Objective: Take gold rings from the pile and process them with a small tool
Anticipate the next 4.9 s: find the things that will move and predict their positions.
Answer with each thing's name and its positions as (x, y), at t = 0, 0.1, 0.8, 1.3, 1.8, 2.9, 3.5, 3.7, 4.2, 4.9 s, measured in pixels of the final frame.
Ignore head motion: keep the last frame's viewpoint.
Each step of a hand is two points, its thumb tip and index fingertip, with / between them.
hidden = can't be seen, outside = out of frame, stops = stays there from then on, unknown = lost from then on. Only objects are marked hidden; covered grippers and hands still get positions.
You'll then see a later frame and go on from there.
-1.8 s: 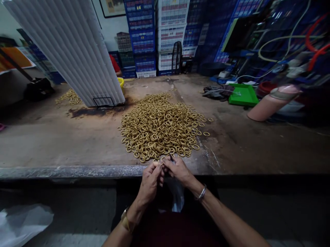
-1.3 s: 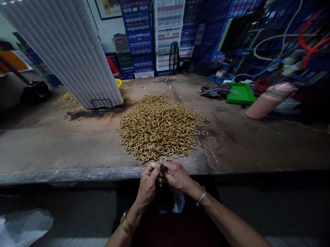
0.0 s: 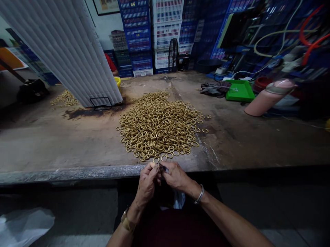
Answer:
small black hand tool: (164, 169) (164, 169) (163, 157) (167, 158) (168, 160) (170, 158) (172, 153) (172, 157) (172, 163) (175, 162)
small bunch of gold rings: (158, 166) (158, 167) (150, 171) (154, 175) (157, 180) (156, 181) (154, 178) (158, 178) hidden hidden
gold ring: (163, 158) (163, 158) (163, 159) (162, 161) (158, 164) (159, 166) hidden hidden hidden hidden
gold ring: hidden hidden hidden hidden hidden hidden hidden (169, 160) (165, 165) (164, 165)
left hand: (157, 166)/(157, 173) (157, 167)/(157, 174) (150, 166)/(151, 171) (154, 164)/(155, 165) (159, 164)/(161, 171) (157, 167)/(160, 172) (156, 163)/(157, 168) (161, 163)/(161, 163) (164, 164)/(165, 167) (165, 165)/(165, 170)
right hand: (162, 171)/(162, 175) (162, 172)/(162, 176) (163, 160)/(163, 156) (165, 160)/(164, 158) (160, 160)/(163, 164) (172, 162)/(168, 160) (171, 156)/(172, 153) (171, 159)/(170, 156) (167, 165)/(166, 164) (166, 161)/(167, 166)

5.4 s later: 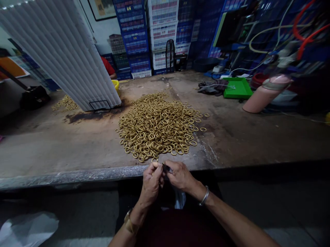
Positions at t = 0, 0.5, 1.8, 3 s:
small black hand tool: (167, 169) (166, 166) (169, 160) (163, 168)
gold ring: (155, 161) (155, 161) (160, 162) (159, 166)
right hand: (166, 169)/(164, 172) (169, 168)/(165, 168) (163, 159)/(163, 162) (166, 171)/(162, 171)

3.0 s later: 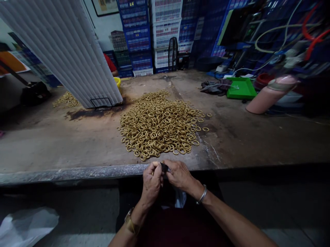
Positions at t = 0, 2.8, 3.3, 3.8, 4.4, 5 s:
small black hand tool: (165, 167) hidden hidden (189, 154) (172, 166) (190, 146)

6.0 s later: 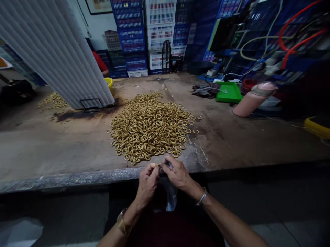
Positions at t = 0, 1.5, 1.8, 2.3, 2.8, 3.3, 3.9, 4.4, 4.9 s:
small black hand tool: (169, 165) (166, 154) (160, 149) (162, 149) (164, 157) (166, 155) (162, 166) (160, 167) (170, 161)
small bunch of gold rings: hidden (152, 188) (150, 185) (150, 178) hidden hidden hidden hidden (146, 182)
gold ring: (160, 166) (157, 172) hidden hidden hidden hidden hidden hidden hidden
gold ring: hidden hidden hidden (159, 159) (159, 157) (158, 159) (158, 163) (156, 166) hidden
left hand: (160, 167)/(161, 172) (155, 172)/(157, 179) (152, 170)/(155, 169) (155, 164)/(154, 168) (157, 155)/(158, 157) (157, 160)/(159, 165) (155, 164)/(157, 171) (155, 165)/(156, 172) (148, 164)/(151, 171)
right hand: (162, 165)/(162, 166) (166, 157)/(165, 155) (161, 151)/(161, 149) (162, 151)/(160, 148) (162, 158)/(160, 155) (158, 154)/(160, 161) (161, 169)/(159, 169) (163, 171)/(159, 170) (167, 162)/(166, 162)

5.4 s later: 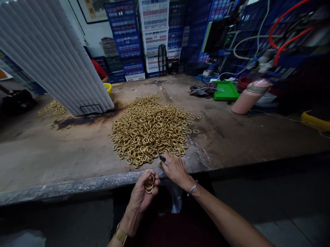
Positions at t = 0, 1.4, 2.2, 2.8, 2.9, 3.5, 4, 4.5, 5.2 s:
small black hand tool: (162, 158) (168, 166) (170, 158) (164, 159) (163, 163) (172, 165) (171, 168) (161, 176) (165, 151)
small bunch of gold rings: (150, 185) hidden (152, 186) (151, 183) hidden hidden hidden hidden (152, 192)
gold ring: (161, 165) (159, 168) (154, 172) hidden hidden hidden hidden hidden hidden
gold ring: (164, 161) (164, 161) (164, 161) (162, 164) (161, 166) (164, 174) (160, 171) (156, 172) (155, 182)
left hand: (151, 172)/(152, 173) (157, 168)/(157, 173) (153, 170)/(156, 177) (154, 169)/(154, 171) (156, 168)/(157, 171) (164, 173)/(167, 178) (156, 172)/(157, 177) (156, 175)/(157, 179) (154, 179)/(157, 179)
right hand: (163, 162)/(163, 160) (163, 166)/(162, 169) (168, 160)/(169, 159) (168, 163)/(163, 159) (165, 167)/(160, 162) (164, 167)/(165, 173) (163, 166)/(163, 171) (163, 178)/(160, 179) (166, 154)/(168, 153)

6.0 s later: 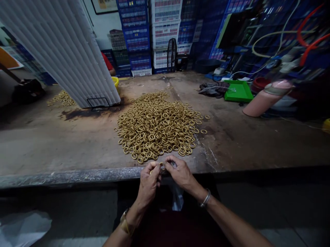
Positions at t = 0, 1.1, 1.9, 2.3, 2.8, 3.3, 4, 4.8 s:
small black hand tool: (172, 164) (171, 168) (171, 157) (171, 147) (172, 149) (165, 160) (169, 158) (169, 157)
gold ring: hidden hidden hidden hidden (168, 154) (160, 164) (160, 158) (159, 159)
left hand: (160, 165)/(162, 169) (159, 168)/(159, 172) (158, 171)/(159, 175) (157, 171)/(160, 168) (158, 164)/(158, 168) (163, 166)/(164, 167) (162, 162)/(163, 162) (159, 160)/(161, 164)
right hand: (164, 162)/(164, 165) (165, 166)/(165, 170) (172, 160)/(169, 157) (170, 150)/(171, 146) (172, 153)/(169, 149) (167, 164)/(162, 161) (161, 156)/(161, 161) (161, 154)/(162, 161)

